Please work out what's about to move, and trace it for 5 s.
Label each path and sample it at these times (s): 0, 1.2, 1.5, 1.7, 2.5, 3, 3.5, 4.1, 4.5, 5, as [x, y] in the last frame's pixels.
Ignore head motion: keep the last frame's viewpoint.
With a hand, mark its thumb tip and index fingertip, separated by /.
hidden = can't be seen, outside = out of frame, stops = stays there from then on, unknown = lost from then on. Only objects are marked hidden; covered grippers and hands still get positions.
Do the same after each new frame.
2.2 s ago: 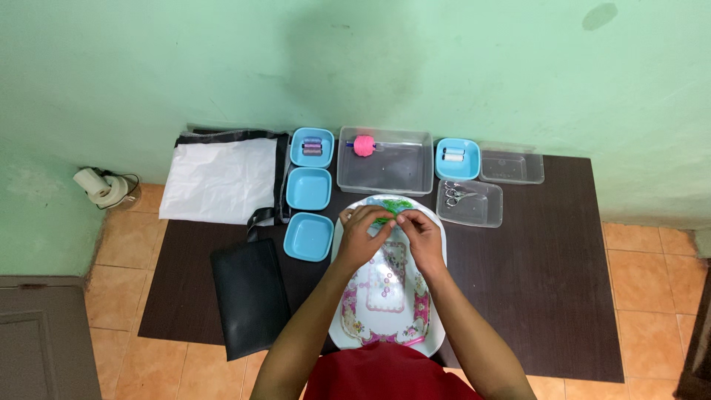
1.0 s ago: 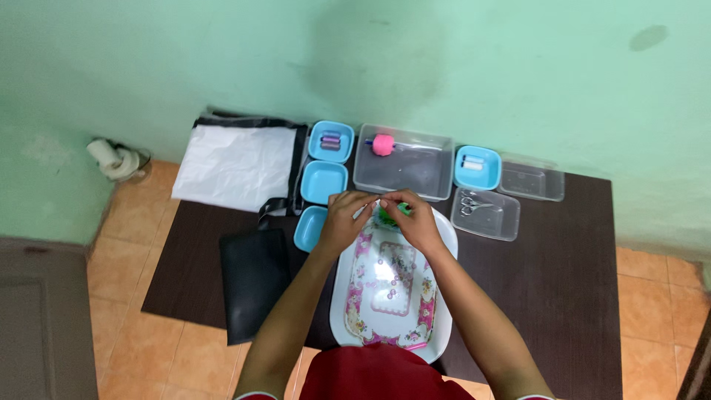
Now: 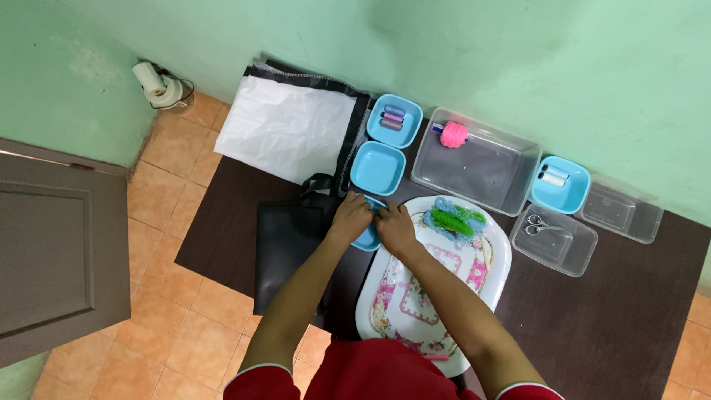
bunch of pink buttons: hidden [439, 262] [441, 264] [443, 259] [426, 218] [397, 181] [383, 165] [386, 176] stops
left hand: [366, 215]/[364, 217] [435, 269]/[438, 261] [430, 267]/[435, 262] [430, 261]/[435, 258] [420, 216]/[422, 213] [392, 179]/[388, 176] [381, 166]/[380, 160] [390, 199]/[389, 192] [419, 255]/[424, 247] [427, 274]/[434, 261]
right hand: [381, 224]/[380, 223] [444, 272]/[442, 260] [444, 274]/[445, 265] [455, 268]/[455, 257] [434, 220]/[431, 212] [403, 182]/[403, 178] [394, 167]/[388, 162] [431, 190]/[424, 186] [452, 265]/[448, 255] [442, 281]/[439, 272]

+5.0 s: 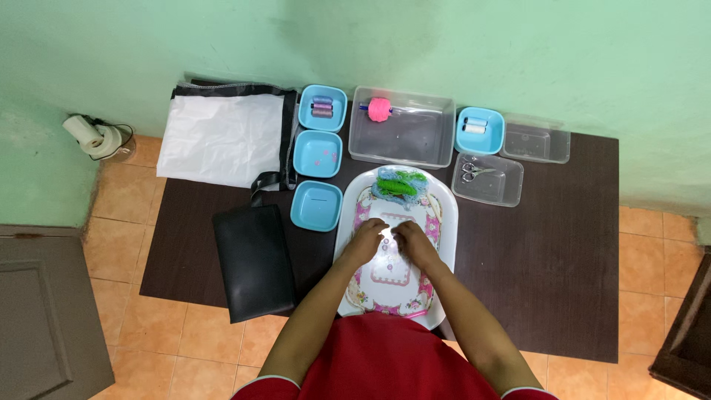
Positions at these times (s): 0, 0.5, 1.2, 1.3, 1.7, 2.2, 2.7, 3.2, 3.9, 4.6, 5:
bunch of pink buttons: hidden [394, 240] [394, 240] [396, 240] [390, 238] [392, 231] [395, 226] [397, 223] [389, 205] [388, 197] [388, 196]
left hand: [384, 239]/[387, 226] [370, 255]/[375, 241] [391, 255]/[382, 240] [390, 242]/[381, 233] [383, 243]/[382, 228] [389, 242]/[389, 222] [390, 230]/[392, 226] [396, 223]/[396, 219] [388, 208]/[388, 199] [388, 199]/[386, 192] [387, 196]/[386, 191]
right hand: [396, 240]/[392, 233] [416, 250]/[412, 239] [404, 242]/[402, 231] [406, 239]/[404, 230] [393, 248]/[396, 227] [401, 240]/[400, 221] [398, 233]/[396, 226] [402, 225]/[399, 222] [394, 203]/[391, 200] [394, 195]/[390, 192] [396, 197]/[392, 192]

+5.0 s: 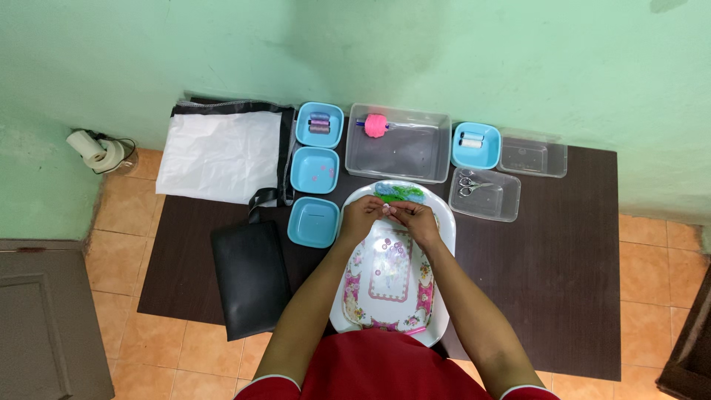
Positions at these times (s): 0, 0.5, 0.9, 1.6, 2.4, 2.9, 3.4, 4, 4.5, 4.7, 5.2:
bunch of pink buttons: [386, 209] [389, 209] [373, 199] [322, 173] [319, 166] [317, 174] stops
left hand: [384, 209]/[383, 203] [385, 209]/[384, 201] [370, 198]/[370, 194] [316, 172]/[317, 168] [310, 170]/[312, 162] [358, 198]/[357, 199] [368, 221]/[366, 217] [372, 248]/[381, 244] [364, 266]/[362, 260] [375, 255]/[371, 253] [368, 238]/[370, 237]
right hand: [393, 209]/[389, 205] [393, 209]/[391, 203] [379, 197]/[372, 193] [327, 171]/[323, 170] [328, 161]/[320, 157] [365, 183]/[362, 181] [391, 235]/[388, 229] [394, 250]/[385, 236] [415, 270]/[413, 262] [412, 262]/[410, 257] [356, 305]/[348, 281]

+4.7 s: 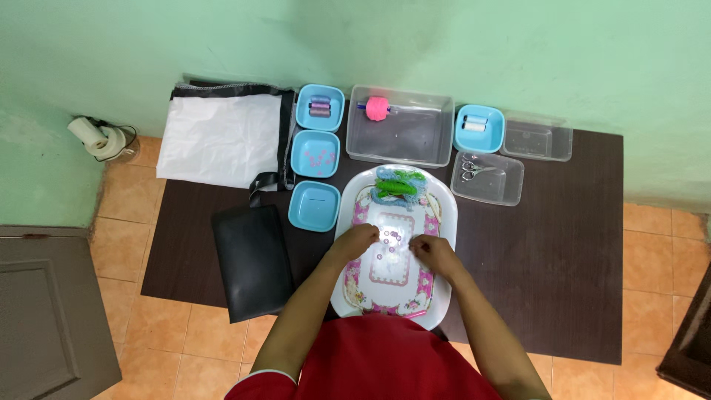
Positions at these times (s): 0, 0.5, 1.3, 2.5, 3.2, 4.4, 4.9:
left hand: [377, 241]/[373, 239] [370, 224]/[372, 224] [387, 246]/[379, 243] [387, 240]/[387, 239] [384, 234]/[385, 228] [391, 243]/[391, 238] [386, 227]/[389, 226]
right hand: [414, 249]/[412, 244] [358, 291]/[349, 267] [401, 246]/[397, 236] [395, 247]/[392, 237] [420, 233]/[415, 227] [396, 244]/[396, 238] [404, 232]/[404, 228]

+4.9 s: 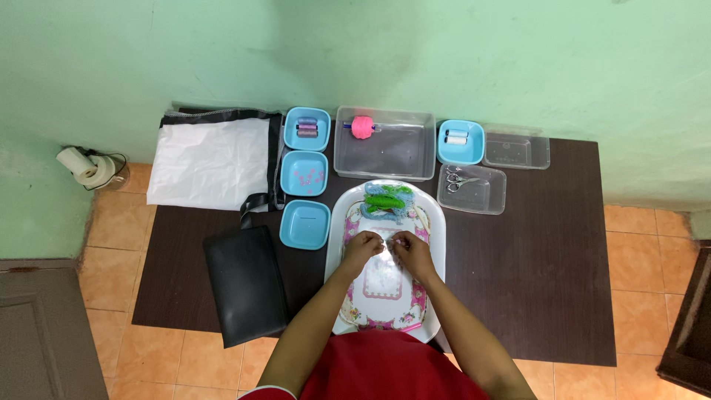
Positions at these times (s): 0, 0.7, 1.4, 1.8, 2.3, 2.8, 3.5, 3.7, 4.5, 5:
bunch of pink buttons: [383, 244] [375, 247] [369, 247] [364, 246] [366, 246] [370, 232] [363, 216] [345, 197] [311, 169] [308, 177]
left hand: [378, 239]/[380, 238] [370, 228]/[377, 236] [377, 248]/[368, 248] [368, 243]/[368, 243] [373, 250]/[373, 247] [372, 231]/[377, 227] [363, 210]/[365, 208] [341, 192]/[347, 190] [306, 171]/[309, 162] [302, 170]/[304, 153]
right hand: [395, 243]/[394, 240] [380, 248]/[375, 239] [395, 251]/[391, 248] [392, 260]/[378, 241] [386, 258]/[380, 249] [392, 234]/[389, 228] [373, 215]/[371, 208] [351, 194]/[350, 188] [321, 168]/[317, 165] [325, 160]/[317, 158]

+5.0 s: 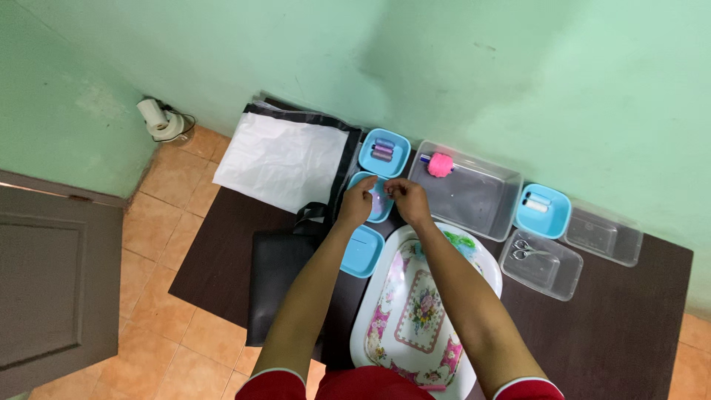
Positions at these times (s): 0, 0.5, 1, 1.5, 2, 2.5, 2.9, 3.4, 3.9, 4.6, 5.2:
pair of pink buttons: [432, 304] [432, 304] [432, 304] [432, 304] [438, 299] [438, 300] [434, 299] [399, 225] [380, 210] hidden hidden
left hand: [368, 196]/[375, 179] [415, 294]/[419, 280] [402, 363]/[409, 340] [414, 303]/[415, 292] [423, 298]/[427, 296] [425, 298]/[428, 295] [422, 296]/[428, 292] [394, 223]/[394, 218] [375, 209]/[376, 205] [414, 303]/[408, 298] [425, 387]/[430, 368]
right hand: [394, 192]/[386, 187] [456, 267]/[450, 259] [435, 366]/[445, 355] [438, 309]/[435, 297] [434, 308]/[436, 303] [433, 311]/[440, 310] [434, 302]/[437, 303] [404, 224]/[399, 218] [386, 210]/[385, 204] [419, 301]/[417, 299] [426, 339]/[426, 338]

